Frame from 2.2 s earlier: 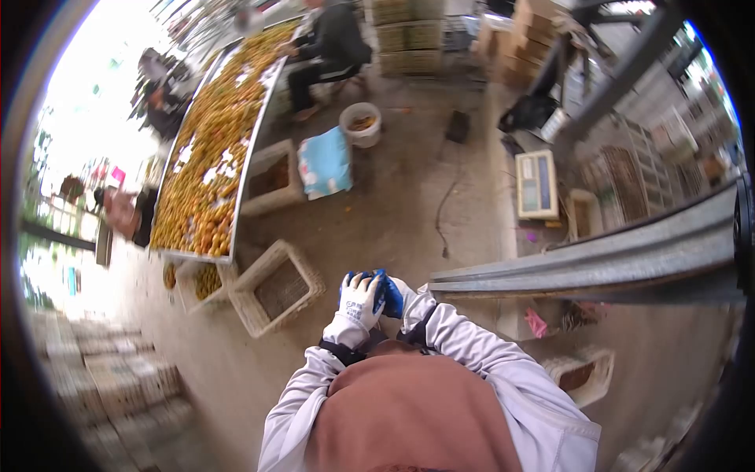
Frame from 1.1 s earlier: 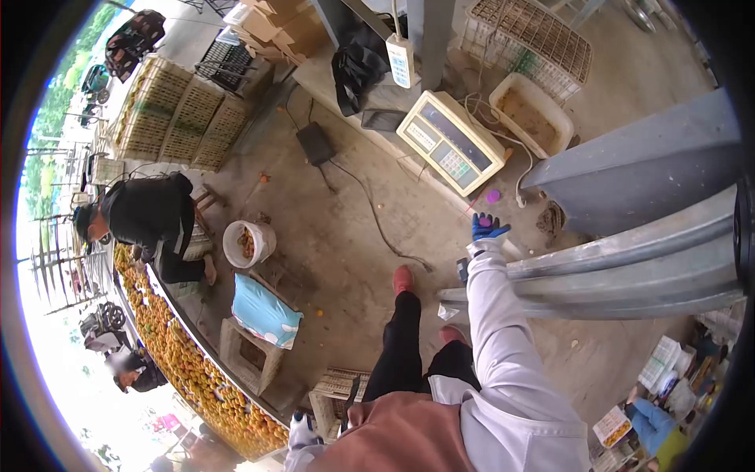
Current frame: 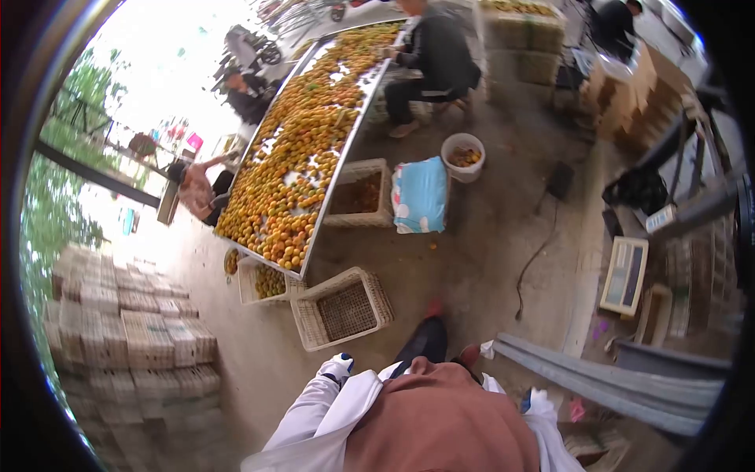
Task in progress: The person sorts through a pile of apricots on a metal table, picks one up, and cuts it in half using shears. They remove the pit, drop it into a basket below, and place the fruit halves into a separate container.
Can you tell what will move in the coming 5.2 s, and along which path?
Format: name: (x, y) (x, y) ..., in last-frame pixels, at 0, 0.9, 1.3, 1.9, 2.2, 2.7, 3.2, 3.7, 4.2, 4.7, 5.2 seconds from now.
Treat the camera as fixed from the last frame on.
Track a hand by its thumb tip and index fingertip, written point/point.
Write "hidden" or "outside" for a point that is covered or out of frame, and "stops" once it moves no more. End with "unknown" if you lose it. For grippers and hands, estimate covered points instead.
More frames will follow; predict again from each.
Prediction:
wooden-handled knife: hidden (340, 118) (340, 118) (340, 118) (340, 118) (340, 118) (340, 118) (344, 125) (309, 143) (256, 185) (256, 185)
left hand: (353, 359)/(350, 362) (319, 328)/(319, 331) (324, 331)/(324, 334) (303, 285)/(305, 288) (286, 278)/(289, 282) (303, 293)/(307, 296) (319, 265)/(318, 274) (310, 198)/(298, 203) stops
right hand: (531, 387)/(530, 390) (511, 304)/(515, 307) (480, 234)/(482, 239) (379, 173)/(387, 172) (344, 140)/(349, 138) (310, 109)/(311, 107) (338, 121)/(332, 117) (349, 121)/(341, 118) (299, 142)/(304, 142) (257, 163)/(260, 166) (270, 195)/(267, 197)

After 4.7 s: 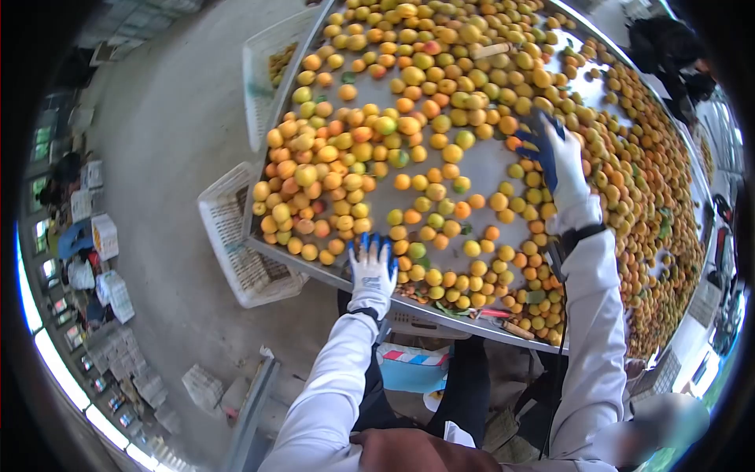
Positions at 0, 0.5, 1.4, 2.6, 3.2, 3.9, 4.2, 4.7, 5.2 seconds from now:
right hand: (541, 118)/(532, 113) (409, 167)/(407, 150) (371, 181)/(377, 162) (522, 130)/(538, 127) (514, 61)/(522, 47) (473, 161)/(483, 152) (473, 244)/(487, 224) (517, 345)/(528, 328) (527, 342)/(527, 335)

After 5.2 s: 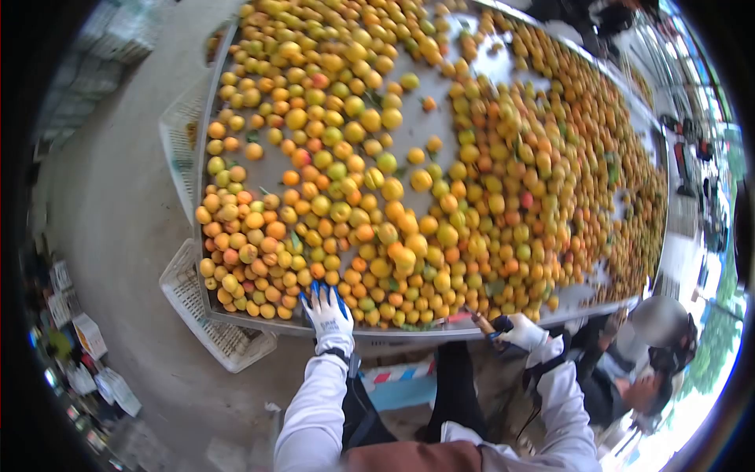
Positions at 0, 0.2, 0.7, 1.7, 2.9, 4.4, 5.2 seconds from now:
wooden-handled knife: (484, 324) (442, 206) hidden hidden hidden hidden hidden
red-handled curved knife: (454, 317) (454, 317) (454, 317) (454, 317) (454, 317) (470, 341) (474, 370)
large yellow-orange apricot: hidden hidden hidden hidden (469, 280) (446, 307) (446, 307)
left hand: (341, 301)/(331, 288) (341, 303)/(331, 289) (341, 303)/(332, 290) (343, 301)/(336, 287) (338, 303)/(335, 291) (352, 349)/(346, 341) (324, 431)/(319, 427)
right hand: (495, 335)/(493, 329) (451, 222)/(446, 221) (402, 233)/(410, 219) (476, 229)/(493, 217) (475, 306)/(471, 284) (459, 371)/(465, 364) (461, 398)/(465, 394)

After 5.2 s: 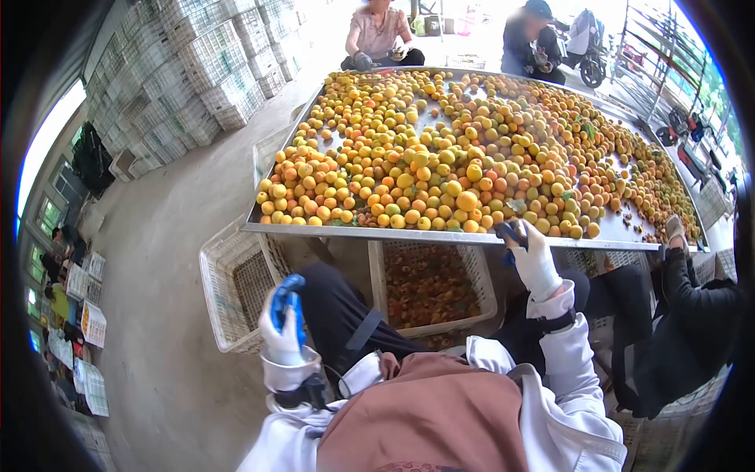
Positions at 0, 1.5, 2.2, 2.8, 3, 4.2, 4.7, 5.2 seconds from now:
red-handled curved knife: (514, 232) (506, 203) (486, 203) (488, 202) (484, 209) (485, 215) (479, 204) (489, 199)
yellow apricot: hidden (420, 203) (459, 170) (459, 171) (462, 174) (482, 186) (509, 179) (534, 176)
left hand: (295, 297)/(294, 278) (421, 213)/(419, 194) (455, 172)/(457, 160) (459, 176)/(459, 163) (461, 177)/(463, 167) (483, 187)/(484, 182) (508, 175)/(508, 178) (533, 192)/(528, 181)
right hand: (505, 239)/(508, 234) (502, 209)/(501, 207) (485, 214)/(480, 208) (484, 212)/(478, 208) (482, 215)/(478, 211) (481, 215)/(480, 212) (484, 201)/(473, 208) (502, 200)/(496, 205)

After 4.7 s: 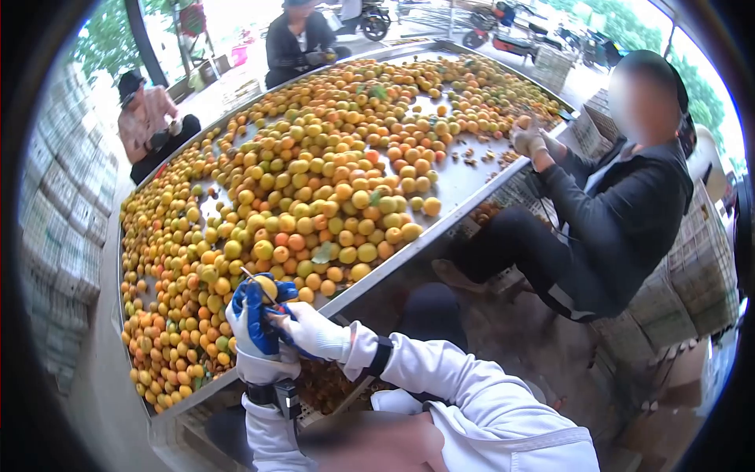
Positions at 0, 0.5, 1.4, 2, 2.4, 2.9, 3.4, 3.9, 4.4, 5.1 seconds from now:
red-handled curved knife: (274, 306) (282, 294) (290, 295) (285, 302) (283, 301) (282, 303) (280, 304) (284, 300) (280, 300) (291, 279)
yellow apricot: (263, 289) (284, 270) (280, 275) (268, 279) (268, 274) (265, 275) (262, 276) (275, 280) (268, 285) (246, 296)
left hand: (255, 291)/(264, 284) (292, 298)/(281, 282) (272, 280)/(281, 266) (262, 273)/(267, 259) (264, 265)/(268, 253) (284, 293)/(255, 267) (263, 274)/(237, 247) (275, 284)/(273, 262) (258, 281)/(273, 274) (243, 295)/(251, 282)
right hand: (268, 312)/(266, 323) (283, 299)/(286, 302) (289, 306)/(290, 303) (283, 319)/(281, 321) (283, 313)/(280, 315) (278, 314)/(285, 311) (278, 316)/(285, 316) (281, 311)/(284, 309) (276, 312)/(282, 311) (278, 292)/(281, 298)

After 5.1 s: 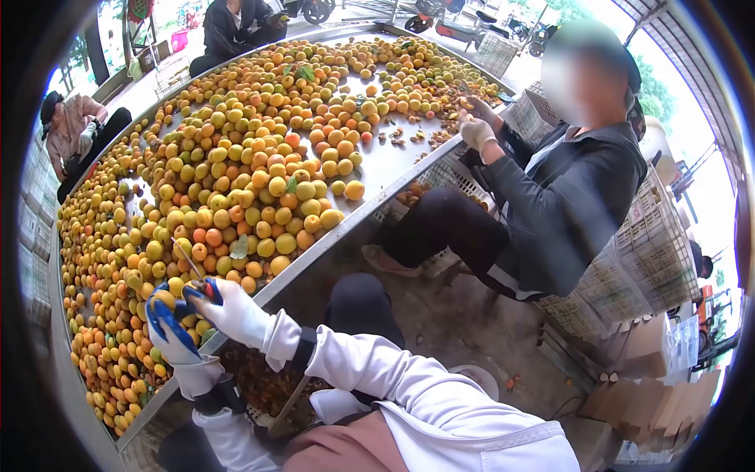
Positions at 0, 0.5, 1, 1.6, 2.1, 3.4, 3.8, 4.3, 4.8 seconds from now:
red-handled curved knife: (202, 281) (206, 289) (214, 283) (212, 287) (248, 271) (292, 231) (286, 228) (273, 234) (272, 236)
yellow apricot: (163, 302) (191, 316) (169, 320) (208, 345) (236, 324) hidden hidden (226, 304) hidden
left hand: (159, 302)/(167, 286) (196, 315)/(192, 298) (157, 322)/(174, 297) (182, 337)/(203, 320) (218, 323)/(237, 316) (235, 290)/(234, 286) (225, 281)/(236, 290) (211, 292)/(222, 275) (230, 295)/(221, 280)
right hand: (190, 296)/(195, 302) (194, 302)/(202, 317) (199, 305)/(194, 294) (202, 285)/(199, 300) (227, 261)/(226, 290) (269, 222)/(258, 228) (267, 220)/(255, 230) (253, 236)/(236, 239) (247, 232)/(236, 242)

